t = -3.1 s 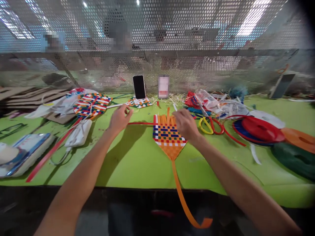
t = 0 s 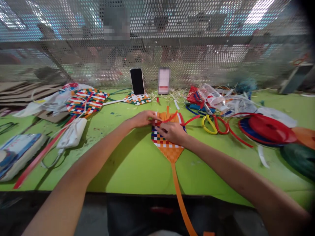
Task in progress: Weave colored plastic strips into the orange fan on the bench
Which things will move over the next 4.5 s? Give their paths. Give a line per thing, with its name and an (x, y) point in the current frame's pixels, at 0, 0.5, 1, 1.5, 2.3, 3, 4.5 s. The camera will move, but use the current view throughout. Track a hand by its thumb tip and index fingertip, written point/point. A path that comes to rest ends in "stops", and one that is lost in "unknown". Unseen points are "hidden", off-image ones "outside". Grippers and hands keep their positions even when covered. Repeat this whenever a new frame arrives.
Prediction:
red plastic strip: (162, 122) (168, 123) stops
yellow and red scissors: (213, 122) (213, 122) (215, 118) (207, 128) (187, 152) (181, 151) hidden
right hand: (157, 128)/(163, 133) (222, 103)/(224, 114) (212, 121)/(218, 121) unknown

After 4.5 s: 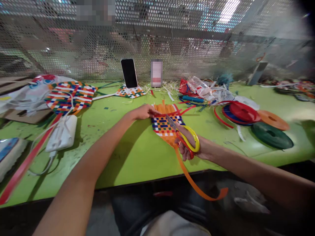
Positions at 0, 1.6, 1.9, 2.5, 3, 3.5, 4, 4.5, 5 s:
orange woven fan: (168, 125) (169, 126) (169, 126) (171, 125) (184, 121) (170, 125) stops
red plastic strip: (166, 115) (168, 115) (168, 115) (167, 116) (172, 115) (170, 116) (169, 116) (181, 114) (180, 114)
left hand: (152, 117)/(161, 115) (153, 118)/(161, 113) (154, 118)/(158, 115) (155, 118)/(154, 116) (165, 101)/(165, 100) (168, 125)/(159, 115) (167, 123)/(161, 116) (176, 123)/(172, 116) (176, 121)/(175, 117)

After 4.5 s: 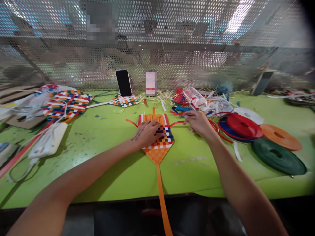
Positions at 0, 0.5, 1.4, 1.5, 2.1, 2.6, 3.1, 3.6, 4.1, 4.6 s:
red plastic strip: (170, 125) (170, 125) (163, 123) (162, 123) (164, 125) (164, 125) (164, 125) (162, 125) stops
right hand: (181, 115)/(181, 116) (177, 123)/(176, 125) (163, 121)/(169, 125) (166, 122)/(170, 125) (169, 123)/(171, 125) (168, 123)/(170, 125) (167, 122)/(167, 125) (167, 124)/(165, 124) stops

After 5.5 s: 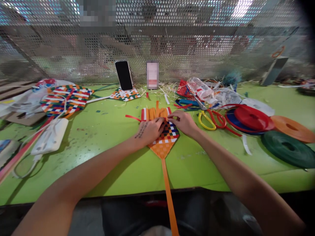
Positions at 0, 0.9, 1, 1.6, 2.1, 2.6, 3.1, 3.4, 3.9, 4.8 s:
orange woven fan: (160, 132) (160, 132) (160, 132) (160, 132) (160, 133) (160, 133) (159, 130) (160, 131) (158, 133) (153, 156)
red plastic strip: (164, 119) (167, 119) (167, 119) (167, 119) (168, 120) (168, 120) (168, 118) (169, 120) (133, 122) (123, 142)
left hand: (164, 125)/(164, 121) (165, 125)/(166, 121) (165, 125)/(166, 121) (165, 125)/(167, 120) (165, 126)/(167, 122) (164, 126)/(169, 121) (161, 131)/(172, 121) (161, 131)/(172, 120) (169, 134)/(171, 123) (168, 160)/(168, 143)
right hand: (168, 119)/(166, 118) (171, 117)/(168, 114) (172, 115)/(170, 113) (170, 118)/(173, 117) (169, 117)/(175, 117) (170, 123)/(176, 119) (170, 122)/(177, 119) (170, 122)/(177, 119) (170, 122)/(175, 122) (151, 230)/(150, 226)

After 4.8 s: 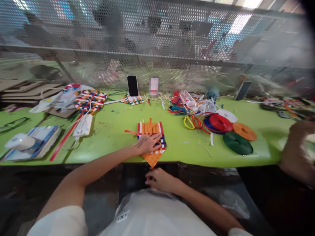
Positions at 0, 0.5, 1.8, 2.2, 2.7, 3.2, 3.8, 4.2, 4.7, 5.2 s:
red plastic strip: (132, 132) (135, 130) (149, 131) (135, 131) (139, 130) (141, 130) (143, 131) stops
left hand: (161, 146)/(162, 135) (161, 141)/(163, 135) (150, 133)/(146, 125) (131, 129)/(132, 127) (139, 128)/(138, 130) (139, 129)/(136, 131) (143, 130)/(140, 131) (141, 130)/(139, 131) (145, 131)/(141, 131) (142, 129)/(141, 131)
right hand: (148, 183)/(147, 183) (159, 112)/(161, 116) (158, 133)/(158, 133) (158, 133)/(155, 132) (157, 136)/(146, 132) (158, 136)/(147, 133) (157, 135)/(147, 131) (157, 135)/(148, 133) stops

